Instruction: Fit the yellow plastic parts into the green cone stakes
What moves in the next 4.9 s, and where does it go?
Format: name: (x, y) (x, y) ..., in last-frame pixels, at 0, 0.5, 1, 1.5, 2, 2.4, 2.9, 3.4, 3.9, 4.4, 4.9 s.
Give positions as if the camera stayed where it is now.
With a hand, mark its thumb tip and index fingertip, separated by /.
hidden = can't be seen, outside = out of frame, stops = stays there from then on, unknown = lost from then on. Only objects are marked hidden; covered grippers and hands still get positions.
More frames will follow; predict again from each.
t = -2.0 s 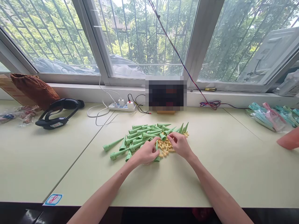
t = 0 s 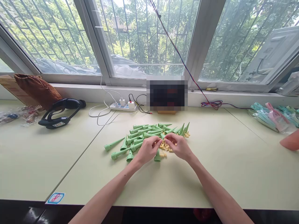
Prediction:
green cone stake: (157, 156) (158, 154) (159, 151) (158, 143) (159, 143) (158, 139) (158, 136) stops
small yellow plastic valve: (164, 140) (168, 136) (168, 135) (167, 137) (165, 139) stops
left hand: (162, 141)/(162, 145) (167, 151)/(163, 155) (165, 151)/(161, 155) (158, 138)/(158, 140) (159, 139)/(161, 138) (159, 139)/(162, 136) (163, 143)/(164, 134) (163, 144)/(165, 137) stops
right hand: (165, 140)/(165, 141) (169, 136)/(168, 138) (169, 136)/(168, 137) (168, 138)/(168, 139) (166, 139)/(166, 140) (165, 141)/(164, 140) (166, 139)/(164, 139) (166, 138)/(167, 145) (164, 141)/(164, 140) (166, 139)/(168, 148) (165, 141)/(164, 142)

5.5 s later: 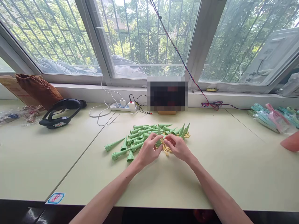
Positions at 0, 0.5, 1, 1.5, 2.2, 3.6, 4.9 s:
right hand: (165, 141)/(165, 143) (166, 140)/(169, 148) (165, 141)/(164, 141) (166, 140)/(172, 148) (166, 141)/(169, 148) (167, 141)/(173, 148) (170, 135)/(168, 137)

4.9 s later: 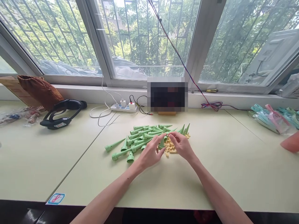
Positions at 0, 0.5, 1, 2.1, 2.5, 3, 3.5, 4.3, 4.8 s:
green cone stake: (162, 141) (165, 145) (195, 131) (193, 129) stops
left hand: (165, 149)/(166, 135) (166, 152)/(168, 135) (165, 147)/(166, 140) (163, 145)/(165, 146) (163, 145)/(164, 146) (158, 141)/(160, 141) (158, 141)/(159, 142) (161, 146)/(164, 146) (161, 145)/(164, 146)
right hand: (170, 136)/(167, 138) (167, 140)/(167, 143) (192, 129)/(192, 136) (191, 127)/(192, 133) (190, 127)/(192, 132) (199, 123)/(200, 126) (164, 140)/(163, 135) (165, 142)/(162, 137) (165, 141)/(164, 138)

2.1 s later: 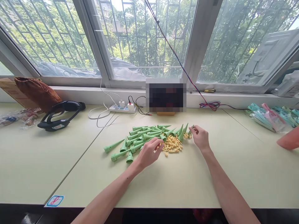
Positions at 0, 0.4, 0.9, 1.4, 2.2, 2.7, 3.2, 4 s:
left hand: (162, 145)/(164, 146) (162, 145)/(164, 146) (158, 141)/(159, 141) (158, 141)/(159, 143) (161, 146)/(163, 146) (161, 145)/(164, 146) (161, 146)/(163, 147) (161, 139)/(161, 145)
right hand: (190, 127)/(191, 132) (189, 127)/(191, 132) (198, 123)/(199, 125) (164, 140)/(162, 136) (164, 142)/(162, 137) (165, 141)/(164, 138) (164, 142)/(165, 140) (167, 139)/(168, 139)

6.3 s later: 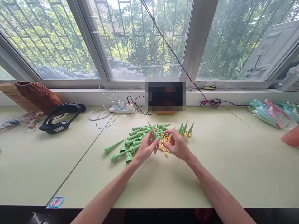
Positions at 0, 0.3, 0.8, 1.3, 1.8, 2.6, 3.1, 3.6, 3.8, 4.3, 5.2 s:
green cone stake: (155, 133) (151, 131) (152, 132) (152, 132) (154, 133) (158, 135) (157, 134) (158, 135) (158, 136) (158, 136) (159, 138)
small yellow plastic valve: hidden hidden hidden (162, 145) (166, 135) (165, 136) stops
left hand: (161, 139)/(159, 131) (157, 136)/(154, 129) (158, 137)/(154, 129) (159, 138)/(155, 130) (160, 139)/(157, 130) (163, 142)/(160, 132) (162, 142)/(160, 132) (163, 143)/(161, 132) (163, 144)/(160, 133) stops
right hand: (164, 142)/(164, 135) (166, 146)/(167, 148) (164, 149)/(161, 147) (163, 147)/(162, 150) (167, 136)/(166, 138) (167, 137)/(166, 137) (167, 136)/(166, 137) (167, 137)/(167, 139) (167, 137)/(167, 139) (167, 137)/(168, 140) (167, 137)/(170, 143)

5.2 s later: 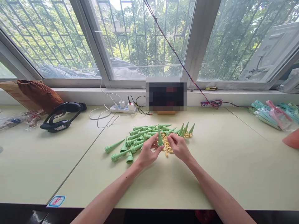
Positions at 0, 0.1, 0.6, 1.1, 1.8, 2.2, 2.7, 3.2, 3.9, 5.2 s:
right hand: (167, 137)/(170, 144) (168, 137)/(171, 144) (168, 136)/(168, 140) (166, 138)/(166, 143) (167, 137)/(167, 143) (165, 140)/(164, 139) (165, 140)/(166, 143) (167, 138)/(173, 148) (166, 139)/(165, 142) (165, 140)/(164, 140)

